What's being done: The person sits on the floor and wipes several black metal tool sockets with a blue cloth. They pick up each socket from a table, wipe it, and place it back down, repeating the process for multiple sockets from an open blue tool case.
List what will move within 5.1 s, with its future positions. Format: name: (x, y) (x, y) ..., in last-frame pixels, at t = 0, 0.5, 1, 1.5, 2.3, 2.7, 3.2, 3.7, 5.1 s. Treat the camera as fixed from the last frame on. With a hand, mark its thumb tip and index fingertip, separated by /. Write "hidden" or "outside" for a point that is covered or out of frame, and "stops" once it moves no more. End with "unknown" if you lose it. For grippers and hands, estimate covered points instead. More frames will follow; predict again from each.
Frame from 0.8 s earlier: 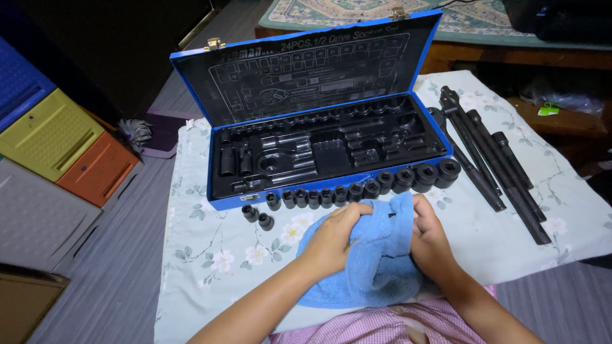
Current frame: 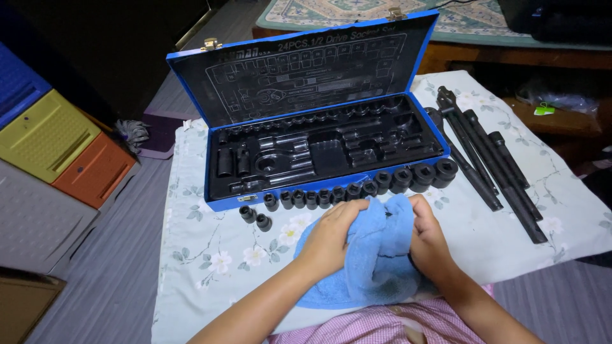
left hand: (372, 233)/(373, 210) (373, 234)/(373, 218) (368, 226)/(364, 217) (373, 238)/(373, 218) (371, 234)/(369, 218) (373, 234)/(373, 212) (374, 233)/(374, 213) (375, 233)/(370, 220) (368, 231)/(367, 221)
right hand: (399, 217)/(398, 215) (386, 224)/(386, 210) (384, 226)/(384, 211) (393, 219)/(392, 211) (387, 223)/(388, 206) (386, 221)/(383, 206) (383, 225)/(385, 213) (383, 226)/(392, 222) (387, 226)/(393, 219)

